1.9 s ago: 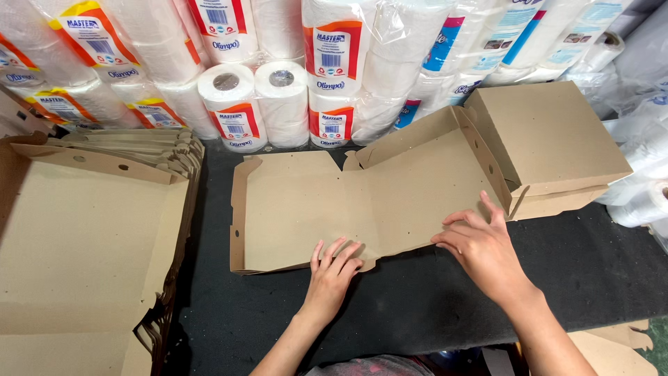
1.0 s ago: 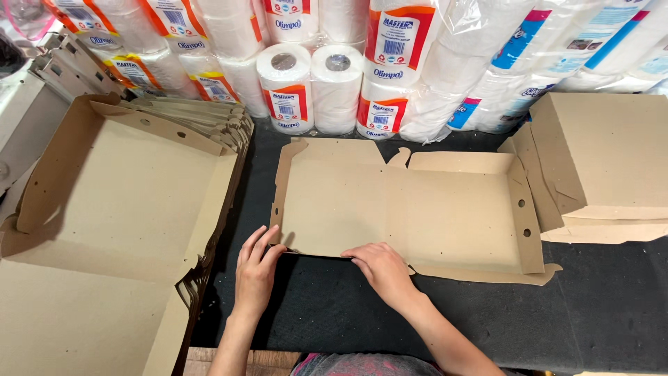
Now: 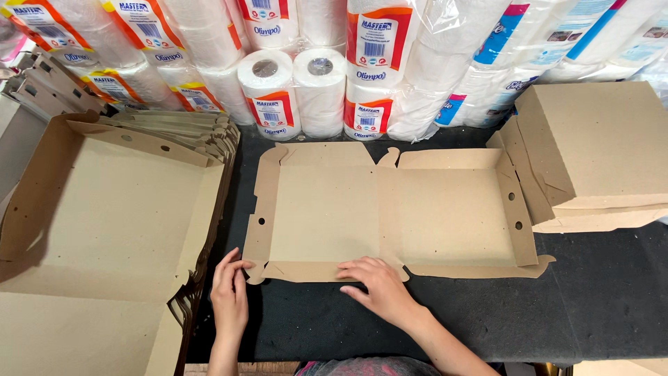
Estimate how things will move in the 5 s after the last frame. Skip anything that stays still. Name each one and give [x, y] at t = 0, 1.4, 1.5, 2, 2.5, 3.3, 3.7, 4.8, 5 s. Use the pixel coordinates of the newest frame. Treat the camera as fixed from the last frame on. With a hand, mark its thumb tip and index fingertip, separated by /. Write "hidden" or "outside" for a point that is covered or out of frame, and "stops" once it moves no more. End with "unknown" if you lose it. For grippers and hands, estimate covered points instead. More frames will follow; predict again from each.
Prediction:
brown cardboard pizza box: [386, 213] [383, 220] [369, 225] [240, 263] [39, 334] [72, 262] stops
brown cardboard pizza box: [597, 144] [597, 144] [597, 144] [597, 144] [597, 144] [597, 144] [597, 144] outside outside
left hand: [237, 271]/[252, 267] [225, 244]/[249, 225] [199, 260]/[233, 236] outside outside outside outside [567, 221]/[613, 198] [578, 210]/[630, 190]
right hand: [342, 290]/[337, 279] [480, 281]/[483, 270] [473, 282]/[478, 266] [397, 262]/[397, 226] [230, 220]/[219, 190] [211, 275]/[201, 257] [315, 285]/[304, 267] outside outside

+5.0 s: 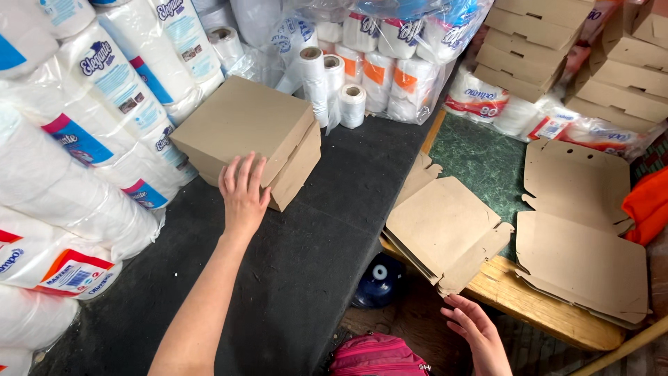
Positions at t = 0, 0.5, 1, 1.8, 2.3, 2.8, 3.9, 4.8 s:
brown cardboard pizza box: [243, 127] [241, 125] [240, 118] [114, 353] [85, 360] [89, 339] [62, 347] [58, 352]
left hand: [268, 186]/[263, 159] [247, 185]/[273, 173] [226, 161]/[247, 153] outside outside [119, 368]/[90, 353] [138, 366]/[109, 372] outside/[83, 371]
right hand: [457, 311]/[450, 297] [458, 312]/[451, 295] [444, 303]/[437, 287] [193, 295]/[128, 269] [145, 320]/[94, 284] [112, 300]/[71, 267] [133, 301]/[132, 295] [177, 297]/[159, 280]

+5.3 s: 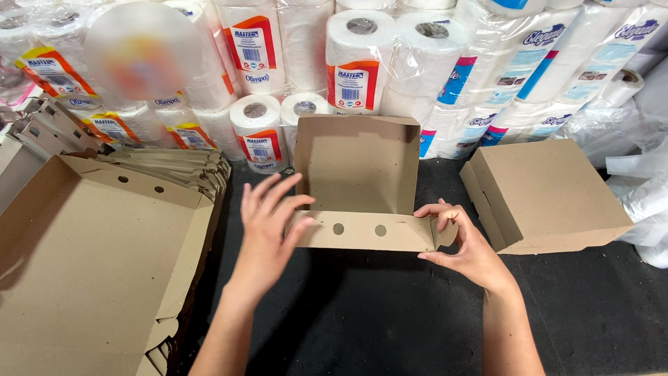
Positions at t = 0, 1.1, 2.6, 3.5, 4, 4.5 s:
brown cardboard pizza box: [358, 190] [362, 189] [425, 213] [413, 204] [410, 207] [386, 217]
left hand: [311, 220]/[313, 201] [308, 226]/[313, 195] [378, 300]/[391, 299] [377, 232]/[361, 234] [369, 232]/[353, 233] [313, 246]/[301, 249]
right hand: [417, 255]/[443, 231] [420, 257]/[444, 234] [514, 233]/[523, 218] [417, 257]/[417, 254] [416, 257]/[414, 262] [445, 256]/[471, 210]

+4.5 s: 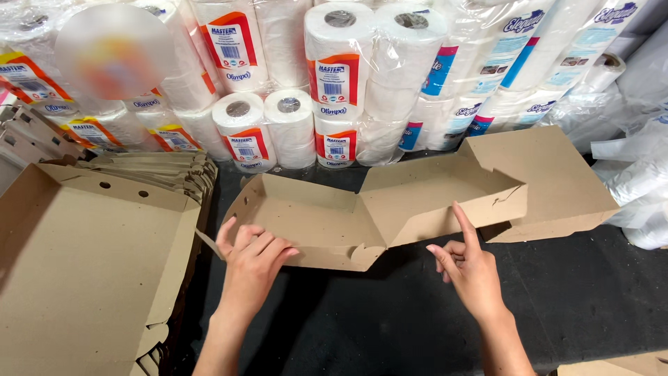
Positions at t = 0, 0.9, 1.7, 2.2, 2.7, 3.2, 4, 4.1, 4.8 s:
brown cardboard pizza box: [371, 214] [317, 240] [317, 233] [333, 248] [335, 230] [219, 188] [306, 221] [306, 224] [333, 226]
left hand: [298, 247]/[286, 251] [366, 269]/[368, 270] [365, 273]/[364, 273] [351, 171]/[356, 166] [335, 120]/[358, 141] outside/[77, 156] [322, 278]/[321, 284] [303, 275]/[319, 278] [331, 278]/[329, 286]
right hand: [432, 251]/[455, 204] [433, 267]/[433, 265] [470, 255]/[488, 239] [442, 274]/[451, 260] [515, 293]/[517, 275] [428, 263]/[440, 237] [381, 274]/[382, 273] [381, 273]/[382, 270] [427, 267]/[427, 261]

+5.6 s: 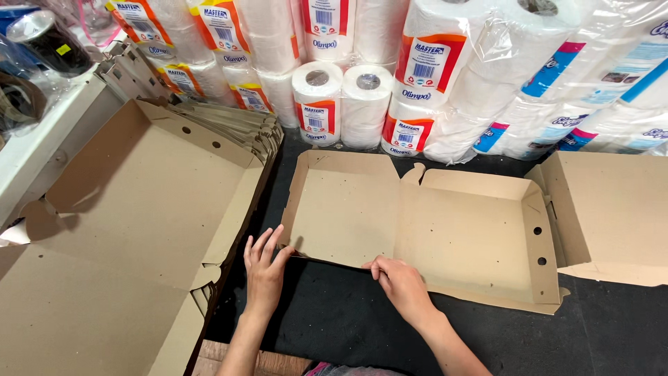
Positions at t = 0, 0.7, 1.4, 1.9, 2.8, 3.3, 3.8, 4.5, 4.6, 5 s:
brown cardboard pizza box: [405, 225] [408, 220] [422, 230] [291, 246] [110, 286] [140, 227] stops
brown cardboard pizza box: [616, 214] [616, 214] [616, 214] [616, 214] [616, 214] [616, 214] [616, 214] [667, 217] outside outside
left hand: [284, 255]/[292, 249] [260, 256]/[273, 257] [279, 238]/[282, 215] [139, 344]/[123, 309] outside [223, 357]/[216, 341] [437, 285]/[447, 264] [583, 270]/[647, 260] [590, 271]/[633, 262] [619, 275]/[659, 286]
right hand: [384, 274]/[380, 280] [362, 300]/[354, 267] [472, 325]/[475, 297] [428, 280]/[419, 273] [256, 226]/[230, 225] [312, 262]/[295, 254] outside/[491, 361] outside outside outside

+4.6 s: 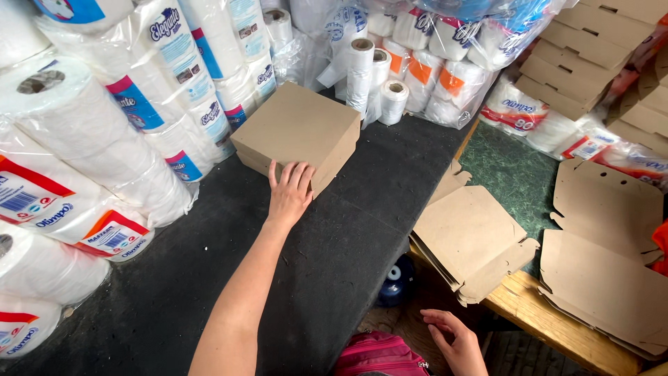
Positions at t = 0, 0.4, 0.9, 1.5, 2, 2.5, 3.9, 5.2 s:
brown cardboard pizza box: [296, 132] [297, 138] [275, 214] [201, 253] [144, 245] [164, 268] [139, 296] [124, 300]
left hand: [312, 190]/[313, 168] [307, 188]/[315, 180] [282, 288]/[305, 285] [290, 350]/[265, 305] [303, 315]/[274, 289] [226, 321]/[223, 328] [213, 287]/[214, 301] outside
right hand: [430, 327]/[422, 314] [405, 303]/[400, 285] [327, 243]/[303, 216] [174, 198]/[158, 149] [127, 109]/[131, 85] [144, 210]/[148, 162] [223, 290]/[215, 278] [249, 286]/[247, 264]

